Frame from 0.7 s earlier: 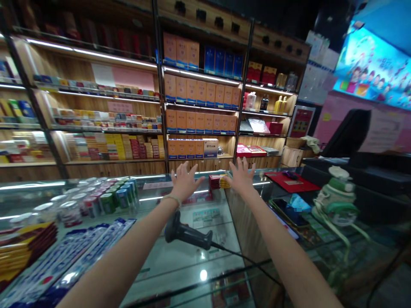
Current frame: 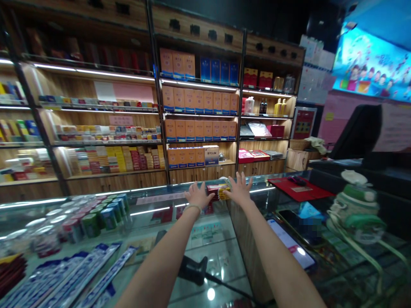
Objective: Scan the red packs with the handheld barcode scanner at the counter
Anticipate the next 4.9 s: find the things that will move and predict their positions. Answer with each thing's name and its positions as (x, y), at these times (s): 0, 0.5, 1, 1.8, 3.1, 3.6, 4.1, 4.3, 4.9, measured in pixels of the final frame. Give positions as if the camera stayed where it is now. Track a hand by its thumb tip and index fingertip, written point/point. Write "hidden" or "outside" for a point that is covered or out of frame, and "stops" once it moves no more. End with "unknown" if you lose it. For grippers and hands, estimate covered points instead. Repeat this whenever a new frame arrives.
red and yellow pack: (218, 187) (218, 188) (218, 188) (206, 173) (174, 198) (172, 204) (172, 204) (171, 203) (168, 204)
left hand: (214, 193)/(203, 183) (217, 195)/(208, 190) (217, 194)/(209, 193) (197, 181)/(194, 175) (155, 213)/(156, 203) (159, 220)/(152, 195) (155, 219)/(153, 199) stops
right hand: (224, 190)/(230, 178) (223, 192)/(230, 186) (226, 191)/(228, 190) (218, 177)/(220, 174) (183, 198)/(186, 199) unknown

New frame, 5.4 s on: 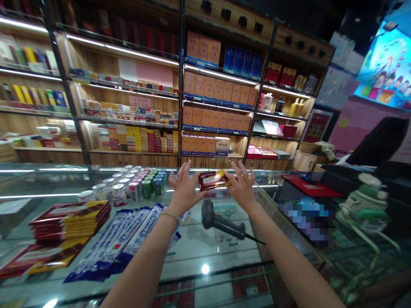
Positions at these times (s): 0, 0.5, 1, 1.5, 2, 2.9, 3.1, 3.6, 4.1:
red and yellow pack: (214, 180) (214, 179) (214, 181) (214, 184) (208, 178) (205, 176) (207, 176) (213, 182) (211, 180)
left hand: (206, 191)/(201, 174) (205, 181)/(201, 181) (206, 191)/(201, 168) (207, 192)/(204, 172) (201, 183)/(202, 183) (199, 179)/(197, 179) (202, 181)/(200, 181) (203, 190)/(204, 171) (200, 189)/(201, 174)
right hand: (231, 182)/(224, 174) (226, 181)/(224, 181) (221, 182)/(226, 186) (220, 183)/(225, 184) (210, 181)/(211, 178) (214, 179)/(214, 179) (218, 177)/(217, 177) (219, 178)/(219, 177) (216, 182)/(219, 167)

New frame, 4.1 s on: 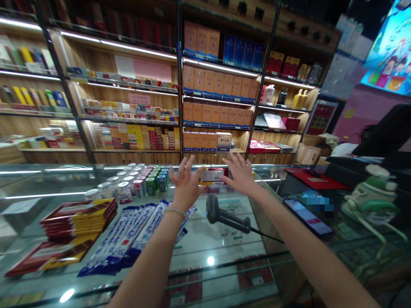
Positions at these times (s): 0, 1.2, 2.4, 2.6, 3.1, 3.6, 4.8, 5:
black handheld barcode scanner: (225, 217) (226, 203) (221, 206) (220, 207) (228, 214) stops
left hand: (204, 184)/(204, 170) (201, 186)/(200, 170) (200, 184)/(198, 169) (200, 185)/(198, 169) (200, 184)/(198, 169) (210, 186)/(204, 167) (218, 192)/(215, 172) (218, 191)/(207, 164)
right hand: (219, 177)/(221, 162) (228, 214)/(226, 203) (217, 218)/(223, 206) (215, 208)/(221, 199) (217, 176)/(217, 177) (219, 177)/(219, 181) (217, 191)/(217, 173) (218, 188)/(221, 173)

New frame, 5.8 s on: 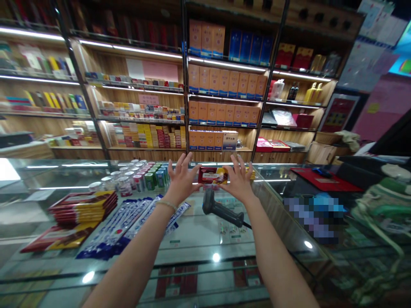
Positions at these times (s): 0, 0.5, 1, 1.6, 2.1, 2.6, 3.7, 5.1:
red and yellow pack: (213, 175) (213, 173) (204, 171) (146, 179) (64, 219) (57, 243) (59, 248) (58, 234)
left hand: (200, 184)/(201, 167) (199, 180)/(202, 164) (187, 180)/(190, 162) (124, 196)/(126, 170) (23, 241)/(35, 209) (19, 264)/(36, 233) (30, 261)/(43, 236) (156, 197)/(161, 179)
right hand: (220, 183)/(224, 169) (220, 180)/(224, 168) (210, 179)/(215, 166) (155, 191)/(162, 171) (63, 233)/(89, 202) (57, 261)/(77, 230) (51, 267)/(74, 230) (193, 199)/(195, 181)

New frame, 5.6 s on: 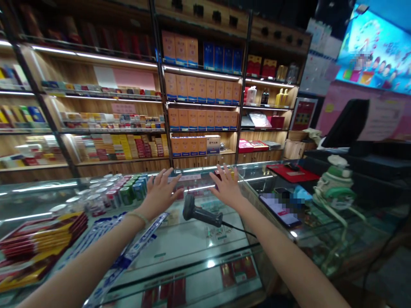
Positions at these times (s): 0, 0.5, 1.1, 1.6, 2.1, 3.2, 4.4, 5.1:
red and yellow pack: (228, 170) (228, 170) (228, 170) (223, 170) (223, 172) (203, 155) (194, 176) (185, 181)
left hand: (181, 189)/(180, 177) (208, 175)/(204, 166) (218, 177)/(210, 169) (220, 180)/(214, 174) (222, 181)/(215, 175) (196, 169)/(191, 164) (181, 186)/(177, 181) (185, 189)/(178, 176)
right hand: (209, 187)/(210, 174) (226, 172)/(229, 163) (227, 173)/(233, 164) (228, 175)/(233, 171) (229, 174)/(231, 174) (215, 160)/(217, 157) (205, 176)/(204, 180) (192, 181)/(193, 186)

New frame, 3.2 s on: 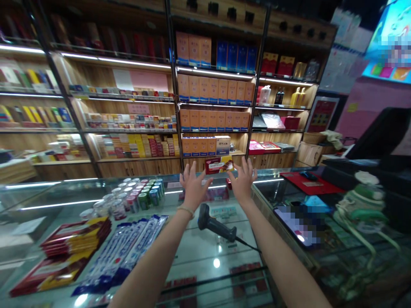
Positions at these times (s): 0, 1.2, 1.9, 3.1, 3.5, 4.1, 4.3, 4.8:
red and yellow pack: (219, 164) (209, 185) (200, 191) (203, 198) (207, 191) (203, 192) (202, 191) (199, 191)
left hand: (211, 179)/(206, 173) (196, 195)/(193, 189) (200, 199)/(194, 185) (210, 208)/(203, 186) (204, 202)/(194, 180) (198, 200)/(195, 185) stops
right hand: (231, 171)/(232, 167) (220, 186)/(218, 189) (208, 192)/(208, 196) (212, 192)/(212, 196) (218, 187)/(217, 192) (215, 191)/(216, 187) (212, 206)/(217, 190) (209, 233)/(212, 217)

